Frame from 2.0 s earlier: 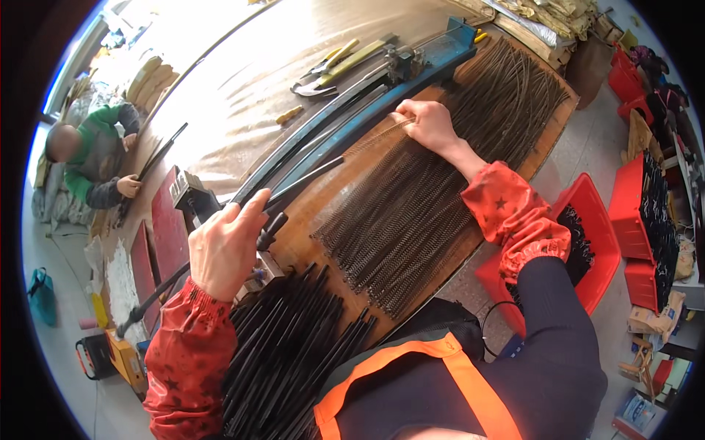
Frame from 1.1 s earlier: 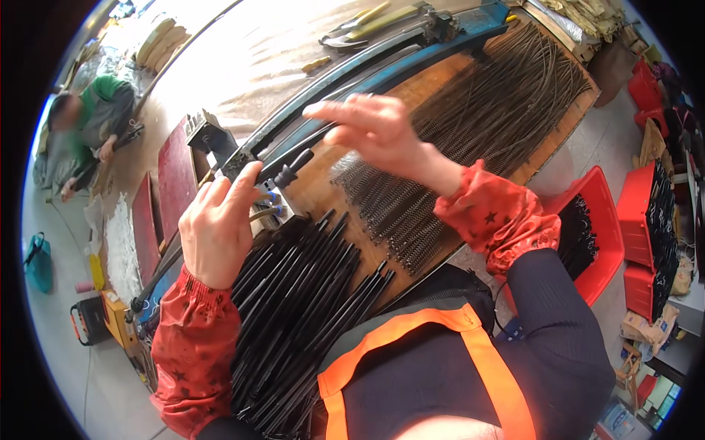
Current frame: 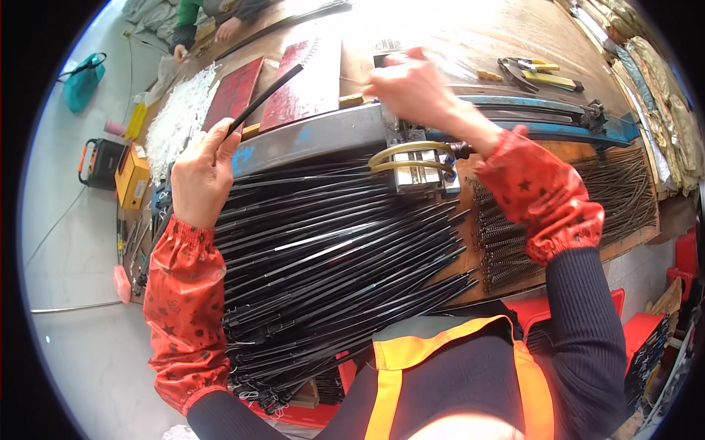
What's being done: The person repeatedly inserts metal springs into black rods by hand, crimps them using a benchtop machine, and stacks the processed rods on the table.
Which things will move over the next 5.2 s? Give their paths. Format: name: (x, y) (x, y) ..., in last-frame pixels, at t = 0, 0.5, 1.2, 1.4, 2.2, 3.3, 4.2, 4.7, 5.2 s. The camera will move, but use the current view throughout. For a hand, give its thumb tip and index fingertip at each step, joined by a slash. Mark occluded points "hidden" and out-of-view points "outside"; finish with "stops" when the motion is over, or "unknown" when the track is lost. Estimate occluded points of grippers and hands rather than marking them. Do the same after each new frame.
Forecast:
black rod: (215, 144) (300, 119) (300, 119) (303, 121) (315, 98) (295, 70) stops
black rod: hidden hidden hidden hidden hidden hidden (400, 204) (445, 119) (410, 112)
long metal coil spring: (358, 71) (496, 96) (503, 98) hidden hidden hidden hidden hidden hidden
long metal coil spring: hidden hidden hidden hidden hidden hidden (537, 193) (557, 156) (542, 134)
left hand: (231, 137)/(231, 119) (365, 107)/(366, 94) (374, 106)/(368, 96) (362, 109)/(358, 103) (342, 94)/(342, 89) (360, 225)/(363, 221) (433, 211)/(447, 191) (471, 131)/(497, 112) (436, 114)/(455, 100)
right hand: (372, 89)/(375, 87) (550, 101)/(548, 98) (555, 103)/(554, 98) (518, 128)/(516, 107) (524, 179)/(528, 176) (455, 202)/(448, 191) (491, 199)/(494, 173) (546, 146)/(551, 145) (520, 141)/(542, 107)

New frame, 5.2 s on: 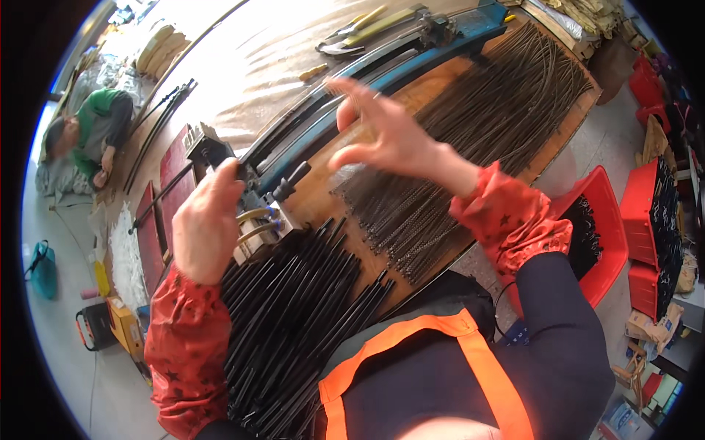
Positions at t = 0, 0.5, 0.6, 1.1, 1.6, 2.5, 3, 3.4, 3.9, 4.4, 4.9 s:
black rod: (209, 209) (190, 249) (185, 252) (196, 262) (216, 258) (221, 278) (234, 268) (144, 239) (127, 301) (143, 295) (182, 235)
long metal coil spring: (352, 110) (324, 123) (326, 139) (343, 148) (345, 160) (363, 180) (376, 183) (342, 85) (204, 136) (189, 176) (325, 86)
left hand: (235, 188)/(238, 164) (206, 236)/(210, 209) (203, 244)/(205, 215) (220, 250)/(222, 219) (227, 259)/(231, 230) (244, 264)/(247, 232) (254, 259)/(258, 231) (151, 238)/(146, 233) (131, 290)/(123, 279) (147, 287)/(139, 277) (213, 201)/(212, 187)
right hand: (337, 136)/(330, 85) (332, 131)/(328, 117) (339, 145)/(336, 135) (351, 141)/(357, 148) (343, 161)/(350, 155) (358, 189)/(358, 189) (347, 197)/(338, 168) (376, 108)/(369, 100) (200, 181)/(202, 177) (214, 178)/(206, 187) (371, 54)/(369, 52)

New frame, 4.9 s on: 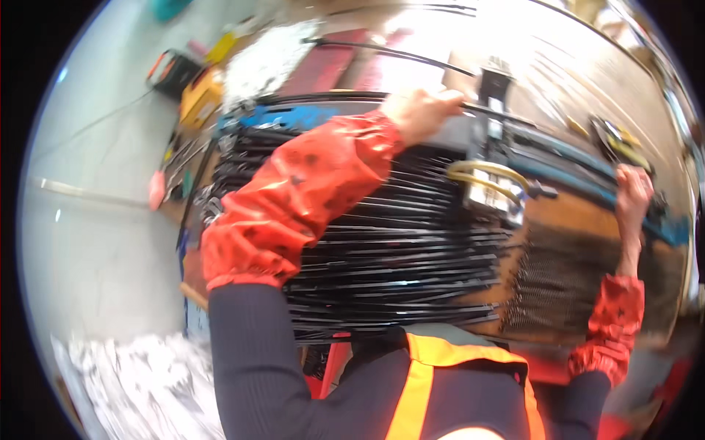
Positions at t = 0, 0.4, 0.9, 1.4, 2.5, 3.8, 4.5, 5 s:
black rod: (388, 99) (374, 105) (398, 105) (405, 109) hidden hidden hidden hidden
black rod: hidden hidden hidden hidden hidden (493, 231) (559, 180) (537, 165)
long metal coil spring: hidden hidden hidden hidden hidden (598, 270) (627, 244) (628, 232)
left hand: (448, 114)/(457, 104) (462, 118)/(452, 114) (456, 116)/(452, 107) (444, 111)/(445, 103) (396, 170)/(407, 164) (513, 248)/(537, 238) (573, 201)/(584, 196) (551, 184)/(579, 184)
right hand: (622, 173)/(621, 170) (616, 171)/(618, 172) (577, 193)/(580, 180) (540, 199)/(544, 189) (542, 222)/(545, 226) (547, 262)/(569, 235) (623, 230)/(633, 220) (598, 224)/(610, 207)

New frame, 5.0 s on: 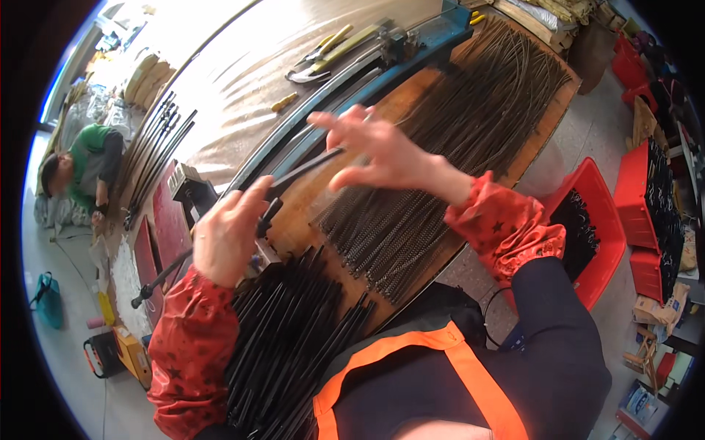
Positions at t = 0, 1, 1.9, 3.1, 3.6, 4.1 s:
black rod: (226, 225) (123, 276) (160, 305) (182, 265) (185, 259) (171, 259)
long metal coil spring: (367, 119) (210, 164) (263, 138) (309, 117) hidden hidden
left hand: (259, 208)/(269, 177) (128, 265)/(119, 255) (170, 286)/(167, 274) (211, 229)/(206, 220) (208, 225)/(205, 222) (198, 222)/(192, 221)
right hand: (330, 163)/(321, 138) (203, 192)/(200, 193) (309, 94)/(308, 93) (352, 74)/(347, 67) (302, 196)/(286, 187) (333, 226)/(327, 201)

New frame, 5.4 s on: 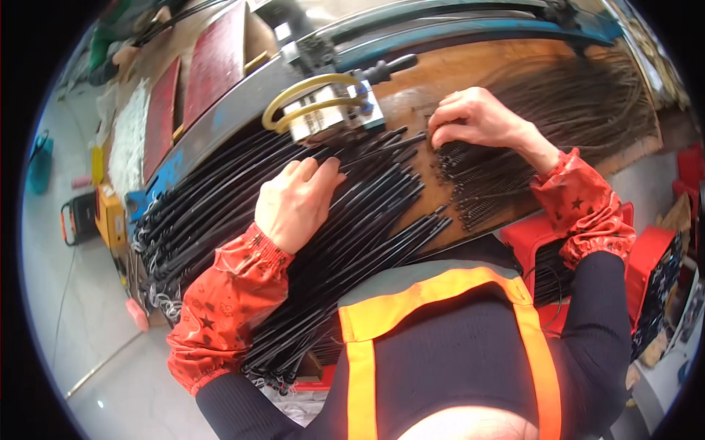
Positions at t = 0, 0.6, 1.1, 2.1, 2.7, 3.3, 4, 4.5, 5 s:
black rod: (292, 192) (382, 122) (440, 35) (302, 46) (123, 100) (134, 169) (194, 121) (203, 117) (213, 104)
long metal coil spring: (496, 119) (546, 95) (564, 68) (511, 46) outside (263, 17) (436, 11) (435, 12) hidden
left hand: (338, 179)/(336, 164) (393, 132)/(418, 103) (452, 52)/(466, 35) (326, 50)/(349, 26) (154, 59)/(150, 44) (151, 146)/(144, 138) (271, 65)/(262, 69) (280, 72)/(274, 69) (271, 63)/(265, 66)
right hand: (438, 141)/(439, 131) (500, 88)/(507, 53) (547, 47)/(552, 34) (473, 44)/(475, 16) (318, 13)/(310, 12) (298, 30)/(301, 28) (500, 1)/outside (497, 1)/outside (445, 47)/(438, 28)

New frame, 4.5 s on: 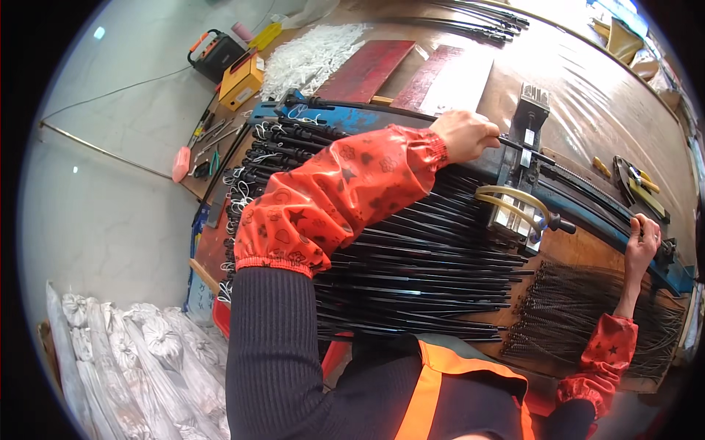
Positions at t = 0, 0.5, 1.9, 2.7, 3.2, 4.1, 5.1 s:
black rod: (427, 118) (447, 121) (453, 74) hidden hidden hidden hidden
black rod: hidden hidden hidden (448, 251) (487, 253) (571, 191) (504, 107)
long metal coil spring: hidden hidden hidden (579, 310) (583, 305) (632, 280) (622, 223)
left hand: (494, 147)/(490, 139) (495, 136)/(486, 131) (407, 227)/(427, 215) (490, 273)/(517, 261) (515, 271)/(534, 258) (589, 228)/(604, 223) (518, 113)/(536, 102)
right hand: (636, 219)/(640, 218) (589, 231)/(597, 217) (562, 269)/(567, 259) (532, 292)/(534, 277) (547, 287)/(565, 261) (635, 265)/(651, 257) (621, 240)/(627, 228)

